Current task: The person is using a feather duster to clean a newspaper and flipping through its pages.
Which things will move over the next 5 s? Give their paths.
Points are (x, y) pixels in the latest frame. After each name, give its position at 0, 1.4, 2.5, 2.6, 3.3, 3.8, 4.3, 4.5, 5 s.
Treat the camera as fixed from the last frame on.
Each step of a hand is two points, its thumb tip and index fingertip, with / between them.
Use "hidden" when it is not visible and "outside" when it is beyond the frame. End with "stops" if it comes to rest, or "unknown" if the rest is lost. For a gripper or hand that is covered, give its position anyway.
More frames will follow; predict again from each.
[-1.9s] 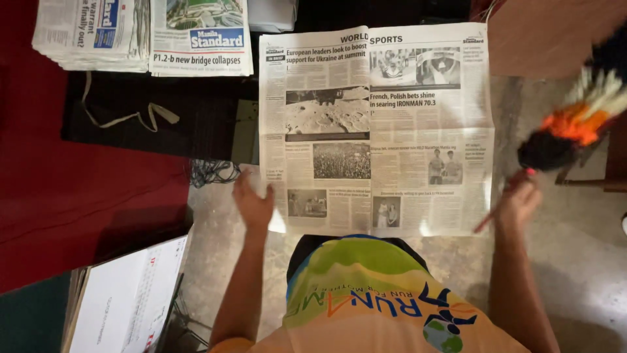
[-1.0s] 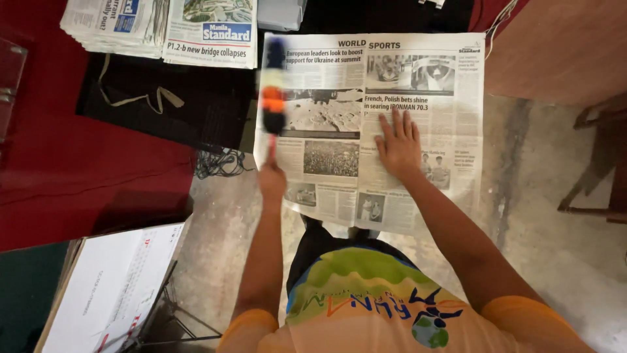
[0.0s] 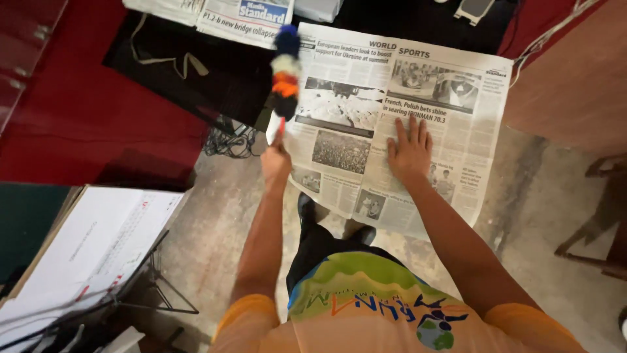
multicolored feather duster with red handle: (285, 92) (330, 134) (275, 119) (276, 103) (366, 141) (334, 93) (380, 112) (344, 83) (395, 85)
open newspaper with World and Sports pages: (376, 135) (388, 136) (394, 128) (396, 127) (390, 124) stops
left hand: (283, 150)/(284, 135) (291, 188)/(297, 172) (257, 176)/(263, 158) (257, 165)/(258, 148) (308, 173)/(326, 152) (295, 142)/(304, 127) (324, 135)/(324, 139) (310, 123)/(311, 123) (347, 125)/(354, 121)
right hand: (390, 142)/(399, 120) (401, 134)/(424, 121) (409, 112)/(414, 93) (409, 112)/(414, 93) (417, 119)/(425, 91) (411, 119)/(419, 97) (406, 117)/(421, 101) (412, 120)/(419, 102) (416, 120)/(426, 107)

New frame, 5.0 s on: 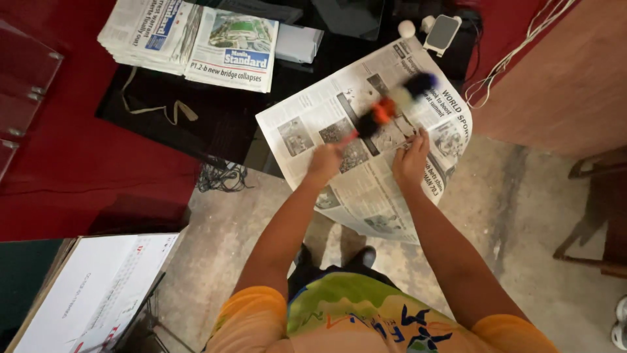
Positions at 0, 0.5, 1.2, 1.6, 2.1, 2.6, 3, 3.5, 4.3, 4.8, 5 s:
multicolored feather duster with red handle: (380, 115) (331, 139) (257, 160) (237, 154) (238, 162) (290, 142) (330, 125) (370, 134) (399, 134) (410, 111) (376, 143)
open newspaper with World and Sports pages: (377, 149) (375, 148) (379, 152) (365, 167) (368, 175) (363, 161) (361, 145) (384, 153) (393, 156) (390, 166) (386, 161)
left hand: (337, 154)/(344, 149) (298, 185)/(301, 171) (247, 219)/(249, 216) (231, 221)/(228, 206) (233, 231)/(231, 218) (281, 215)/(279, 194) (306, 184)/(308, 168) (316, 168)/(312, 143) (326, 173)/(325, 154) (324, 177)/(330, 157) (320, 174)/(323, 153)
right hand: (403, 147)/(411, 135) (388, 146)/(398, 136) (386, 146)/(397, 132) (373, 166)/(380, 151) (366, 178)/(352, 169) (343, 171)/(338, 151) (342, 154)/(337, 146) (348, 162)/(365, 154) (410, 164)/(409, 153) (414, 137)/(416, 129) (388, 178)/(390, 175)

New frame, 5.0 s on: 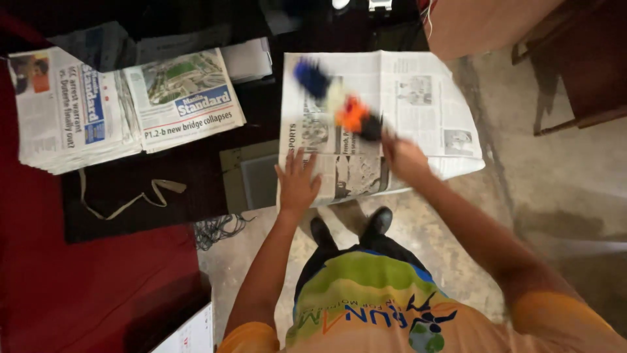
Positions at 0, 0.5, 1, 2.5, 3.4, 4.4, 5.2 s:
multicolored feather duster with red handle: (356, 118) (358, 163) (357, 170) (384, 154) (352, 143) (372, 87) (448, 102)
open newspaper with World and Sports pages: (375, 129) (344, 142) (351, 145) (352, 140) (349, 140) (332, 161) (319, 145)
left hand: (320, 176)/(312, 155) (319, 177)/(310, 155) (324, 177)/(310, 157) (324, 175)/(314, 152) (321, 175)/(309, 152) (331, 154)/(331, 141) (337, 149)/(328, 128)
right hand: (385, 144)/(385, 140) (396, 190)/(385, 174) (400, 193)/(383, 174) (427, 179)/(414, 164) (394, 142)/(394, 140) (391, 112)/(393, 111) (443, 139)/(450, 144)

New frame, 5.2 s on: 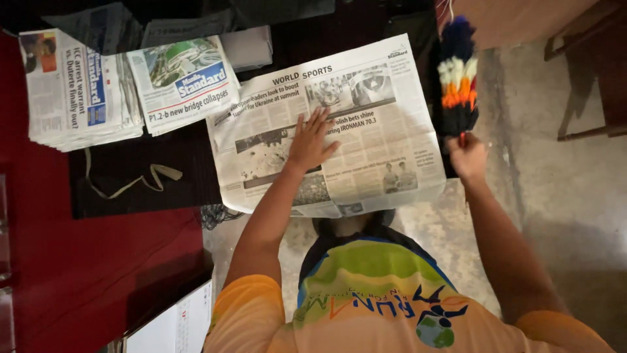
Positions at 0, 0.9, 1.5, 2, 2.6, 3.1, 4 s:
multicolored feather duster with red handle: (458, 100) (453, 83) (482, 69) (504, 68) (546, 94) (528, 93) (539, 94)
open newspaper with World and Sports pages: (321, 137) (313, 138) (312, 138) (332, 138) (355, 130) (344, 129) (341, 132)
left hand: (339, 142)/(332, 121) (412, 212)/(430, 202) (418, 206)/(439, 194) (366, 180)/(359, 160) (429, 226)/(461, 227) (423, 253)/(440, 246) (394, 189)/(397, 174)
right hand: (451, 138)/(458, 145) (418, 145)/(454, 129) (442, 125)/(461, 114) (457, 123)/(475, 122) (490, 123)/(509, 131) (480, 130)/(496, 138) (492, 131)/(500, 138)

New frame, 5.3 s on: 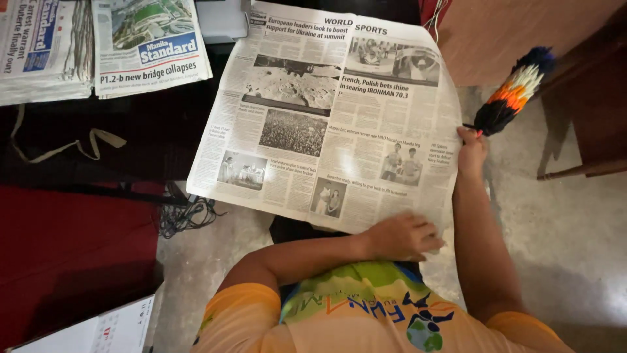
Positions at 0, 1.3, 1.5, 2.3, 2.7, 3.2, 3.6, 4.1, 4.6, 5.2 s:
multicolored feather duster with red handle: (505, 101) (469, 114) (465, 117) (489, 102) (489, 98) (482, 86) (482, 87) (474, 108) (472, 104) (468, 103)
open newspaper with World and Sports pages: (330, 120) (323, 127) (318, 130) (339, 136) (333, 139) (328, 142) (337, 144) (339, 151) (342, 147) (323, 143)
left hand: (424, 261)/(437, 243) (390, 216)/(383, 206) (367, 188)/(368, 184) (220, 179)/(223, 181) (235, 218)/(237, 221) (234, 197)/(219, 189) (335, 161)/(328, 135) (271, 161)/(237, 151) (295, 161)/(290, 145) (409, 181)/(410, 149)
right hand: (462, 129)/(463, 136) (445, 136)/(437, 137) (452, 146)/(443, 152) (444, 139)/(463, 136) (444, 139)/(459, 134) (443, 130)/(457, 125) (453, 131)/(461, 127) (435, 150)/(444, 143) (430, 147)/(447, 138) (425, 139)/(436, 132)

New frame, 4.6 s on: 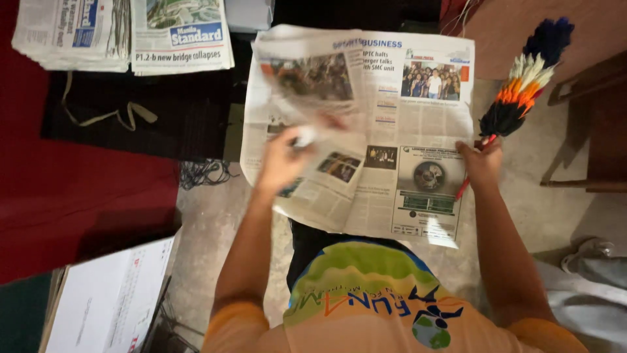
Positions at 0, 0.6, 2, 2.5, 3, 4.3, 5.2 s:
multicolored feather duster with red handle: (512, 102) (509, 100) (515, 55) (492, 31) (471, 51) (417, 61) (412, 65)
open newspaper with World and Sports pages: (364, 135) (344, 128) (345, 133) (345, 126) (348, 120) (355, 119) (350, 119)
left hand: (315, 147)/(311, 130) (431, 179)/(437, 145) (349, 138)/(347, 110) (351, 138)/(348, 110) (361, 126)/(363, 120) (264, 159)/(256, 147) (245, 178)/(244, 171)
right hand: (458, 143)/(477, 136) (454, 134)/(467, 128) (460, 121)/(476, 105) (436, 79)/(459, 62) (410, 101)/(431, 85) (389, 121)/(414, 97) (387, 120)/(413, 95)

